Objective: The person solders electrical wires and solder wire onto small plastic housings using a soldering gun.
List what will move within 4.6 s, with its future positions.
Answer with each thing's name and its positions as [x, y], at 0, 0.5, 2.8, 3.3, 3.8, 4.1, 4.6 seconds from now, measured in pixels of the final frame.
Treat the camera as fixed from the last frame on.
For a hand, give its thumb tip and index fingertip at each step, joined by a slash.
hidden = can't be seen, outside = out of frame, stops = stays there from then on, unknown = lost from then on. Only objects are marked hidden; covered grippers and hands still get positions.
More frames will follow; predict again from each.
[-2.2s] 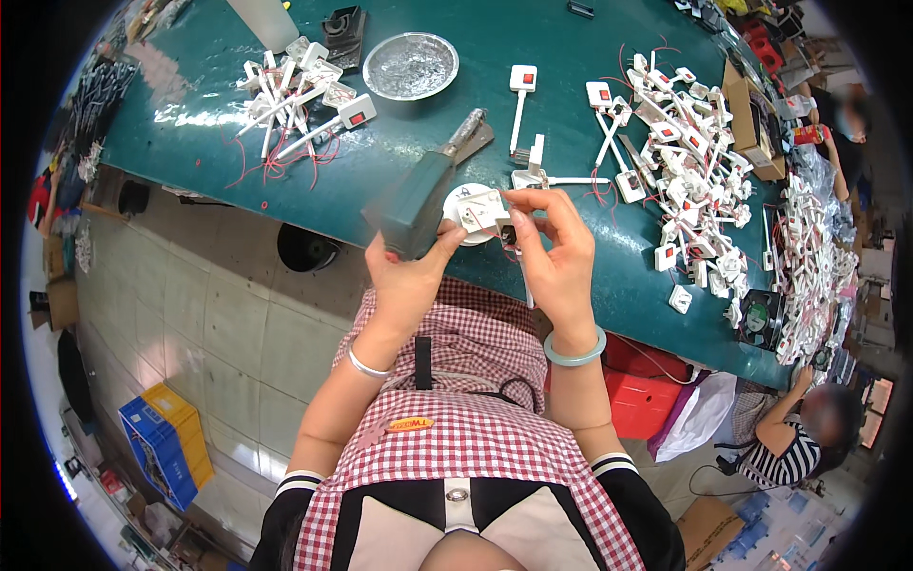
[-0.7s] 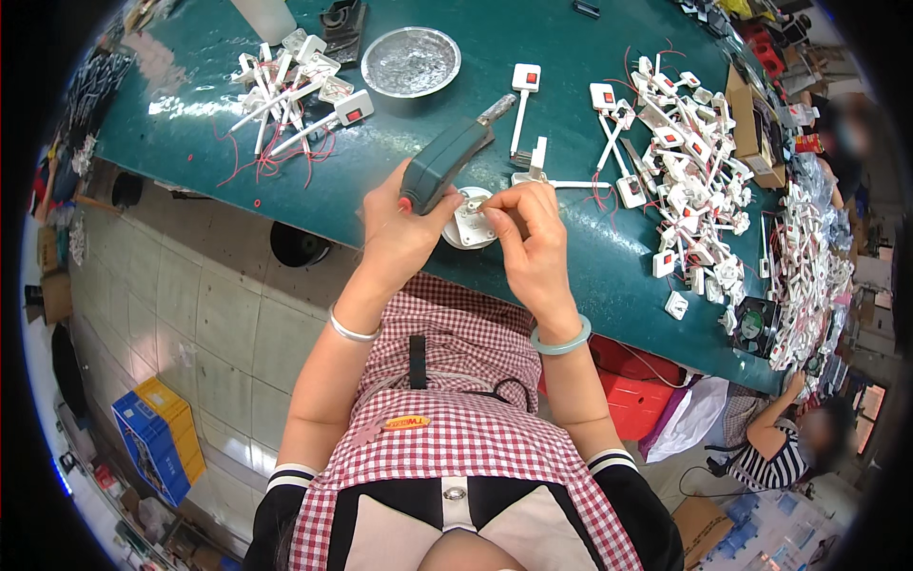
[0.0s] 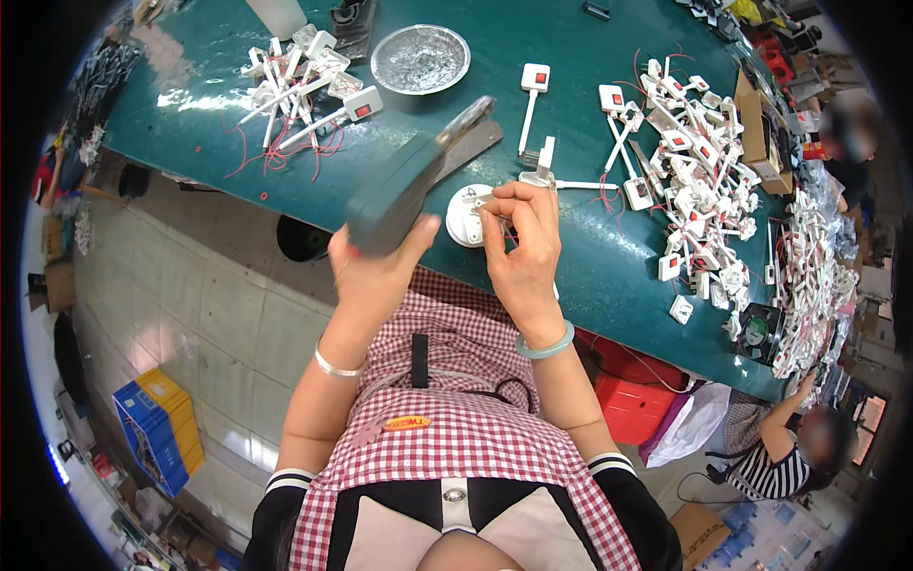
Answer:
dark green soldering gun: [399, 186] [375, 302] [378, 297] [364, 300] [374, 295] [365, 296] [373, 295]
left hand: [433, 224]/[417, 202] [398, 333]/[382, 315] [406, 332]/[391, 329] [399, 332]/[384, 327] stops

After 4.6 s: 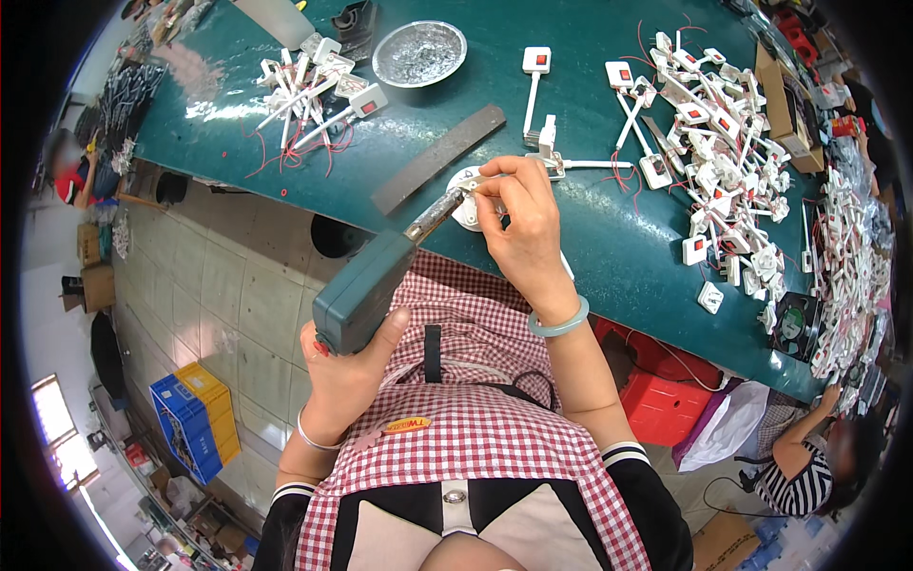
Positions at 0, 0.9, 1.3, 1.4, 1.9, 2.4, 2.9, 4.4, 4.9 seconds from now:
dark green soldering gun: [374, 280] [327, 245] [355, 131] [353, 165] [347, 230] [355, 259] [384, 222] [312, 320] [289, 320]
white switch housing with stem and wires: [479, 200] [484, 200] [487, 202] [488, 203] [493, 199] [504, 201] [530, 165] hidden [530, 163]
left hand: [401, 317]/[388, 307] [362, 274]/[340, 242] [382, 163]/[360, 149] [384, 186]/[363, 171] [375, 245]/[359, 231] [380, 277]/[363, 261] [400, 272]/[362, 241] [345, 344]/[306, 334] [314, 327]/[299, 327]
right hand: [484, 199]/[489, 195] [486, 198]/[492, 197] [488, 201]/[492, 197] [490, 203]/[494, 198] [493, 198]/[494, 193] [503, 202]/[504, 197] [537, 173]/[533, 160] [503, 159]/[504, 127] [501, 205]/[504, 136]

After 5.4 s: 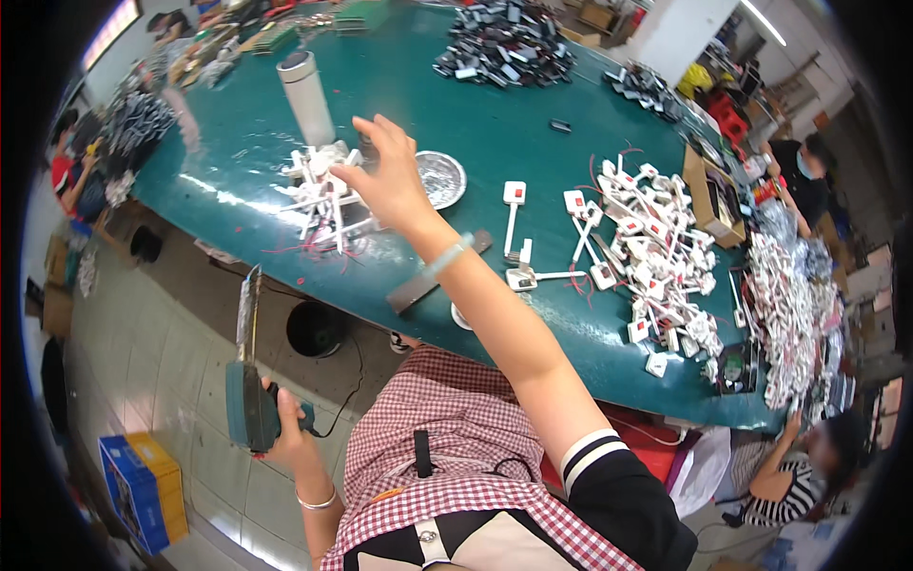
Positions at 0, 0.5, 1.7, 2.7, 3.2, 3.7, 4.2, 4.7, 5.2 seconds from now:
dark green soldering gun: [250, 388] [302, 350] [452, 275] [442, 270] [461, 278] [437, 284] [450, 224] [459, 197] [468, 225]
white switch housing with stem and plug cover: [525, 273] [525, 273] [504, 314] [471, 339] [482, 343] [500, 317] [506, 279] [504, 252] [496, 274]
left hand: [283, 389]/[261, 377] [335, 352]/[321, 334] [494, 317]/[475, 286] [466, 323]/[457, 279] [474, 331]/[470, 288] [473, 328]/[455, 291] [496, 287]/[473, 239] [496, 254]/[477, 215] [491, 271]/[479, 240]
right hand: [345, 172]/[367, 124] [539, 247]/[542, 233] [502, 332]/[516, 292] [505, 363]/[506, 346] [509, 334]/[510, 307] [513, 338]/[532, 331] [533, 306]/[566, 268] [523, 287]/[538, 259] [505, 306]/[522, 281]

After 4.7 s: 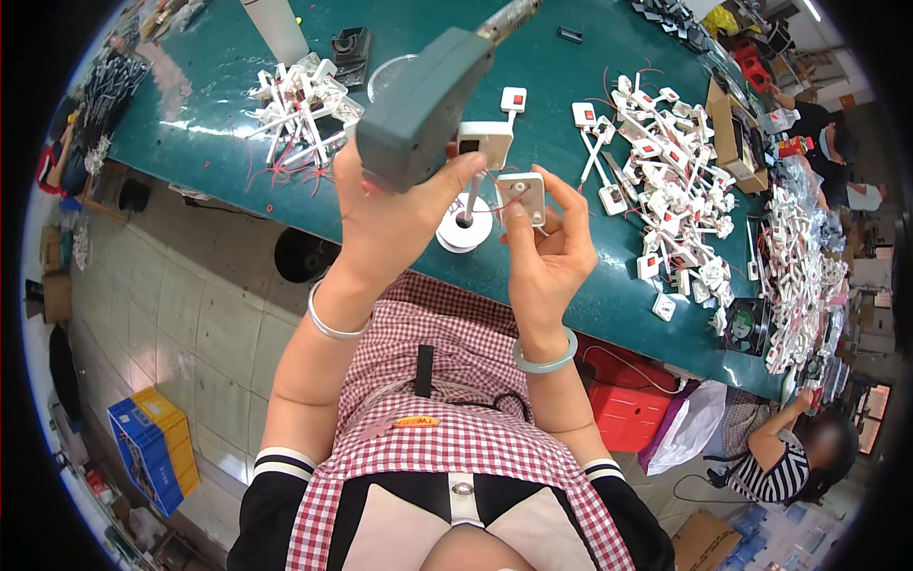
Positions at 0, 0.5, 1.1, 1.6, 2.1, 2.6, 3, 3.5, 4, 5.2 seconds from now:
dark green soldering gun: [429, 97] [449, 133] [446, 133] [441, 133] [377, 179] [353, 295] [363, 294] [367, 299] [362, 304] [350, 307]
white switch housing with stem and plug cover: [492, 163] [487, 188] [484, 185] [483, 181] [482, 180] [478, 178] stops
left hand: [477, 164]/[453, 117] [478, 186]/[463, 150] [476, 180]/[463, 152] [470, 169]/[460, 149] [407, 217]/[393, 187] [380, 311]/[366, 288] [388, 311]/[375, 292] [391, 315]/[375, 302] [386, 319]/[372, 304] [378, 320]/[359, 297]
right hand: [514, 206]/[533, 173] [496, 225]/[516, 198] [484, 221]/[494, 216] [491, 198]/[497, 191] stops

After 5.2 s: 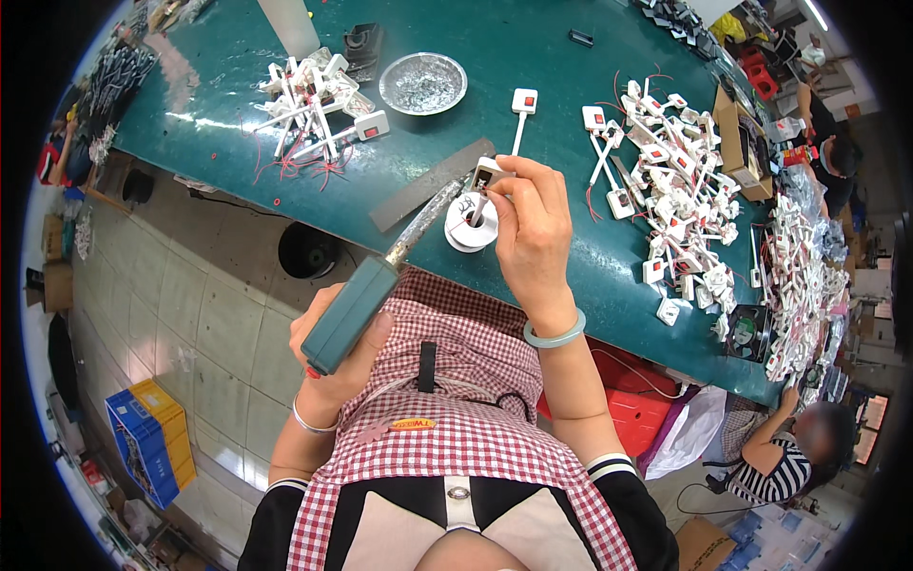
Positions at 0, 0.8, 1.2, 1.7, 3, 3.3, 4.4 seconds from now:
dark green soldering gun: [358, 303] [347, 296] [343, 297] [310, 295] [273, 273] [277, 277] [312, 271]
white switch housing with stem and plug cover: [488, 176] [489, 177] [492, 178] [492, 178] [335, 76] stops
white switch housing with stem and red wires: [611, 138] [611, 138] [611, 138] [611, 138] [606, 140] [564, 183] [515, 197]
left hand: [387, 316]/[368, 293] [374, 312]/[356, 287] [372, 311]/[356, 286] [343, 307]/[327, 288] [302, 277]/[290, 255] [309, 279]/[301, 259] [344, 275]/[336, 254]
right hand: [498, 195]/[503, 190] [504, 191]/[508, 190] [506, 191]/[508, 183] [537, 166]/[526, 143] [601, 171]/[613, 161] [591, 234]/[592, 222] [564, 184]/[561, 170]

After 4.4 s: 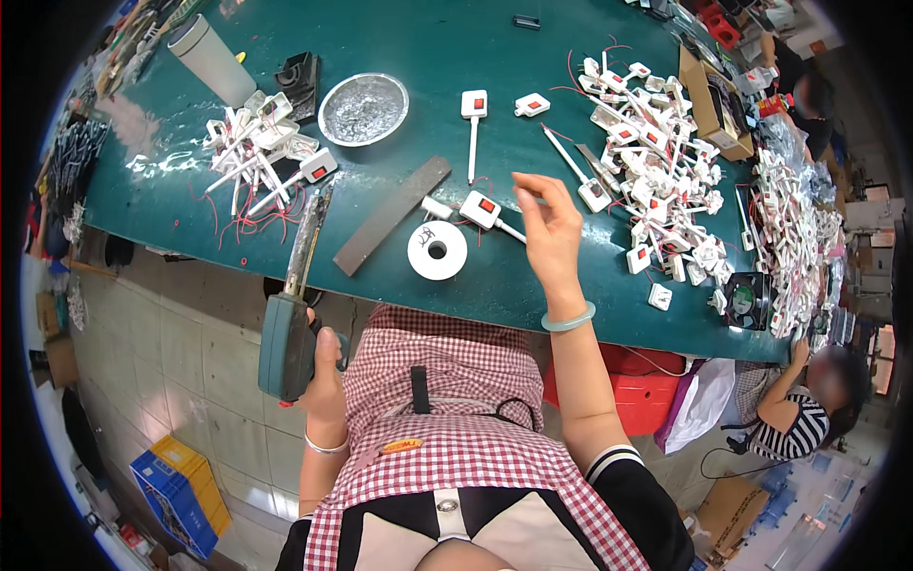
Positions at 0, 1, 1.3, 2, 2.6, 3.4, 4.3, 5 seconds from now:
dark green soldering gun: [288, 331] [292, 336] [290, 341] [333, 291] [394, 249] [397, 246] [408, 238] [413, 237]
white switch housing with stem and red wires: [478, 211] [459, 232] [451, 230] [456, 218] [458, 219] [461, 227] [451, 243] [449, 248]
left hand: [320, 329]/[308, 309] [324, 336]/[309, 315] [322, 337]/[306, 317] [369, 303]/[350, 283] [430, 272]/[404, 257] [426, 266]/[404, 253] [428, 263]/[406, 241] [428, 262]/[413, 246]
right hand: [527, 189]/[523, 174] [470, 265]/[467, 255] [467, 259]/[463, 246] [494, 227]/[497, 201] [499, 242]/[489, 232] [490, 252]/[490, 234] [456, 260]/[455, 247] [453, 256]/[455, 248]

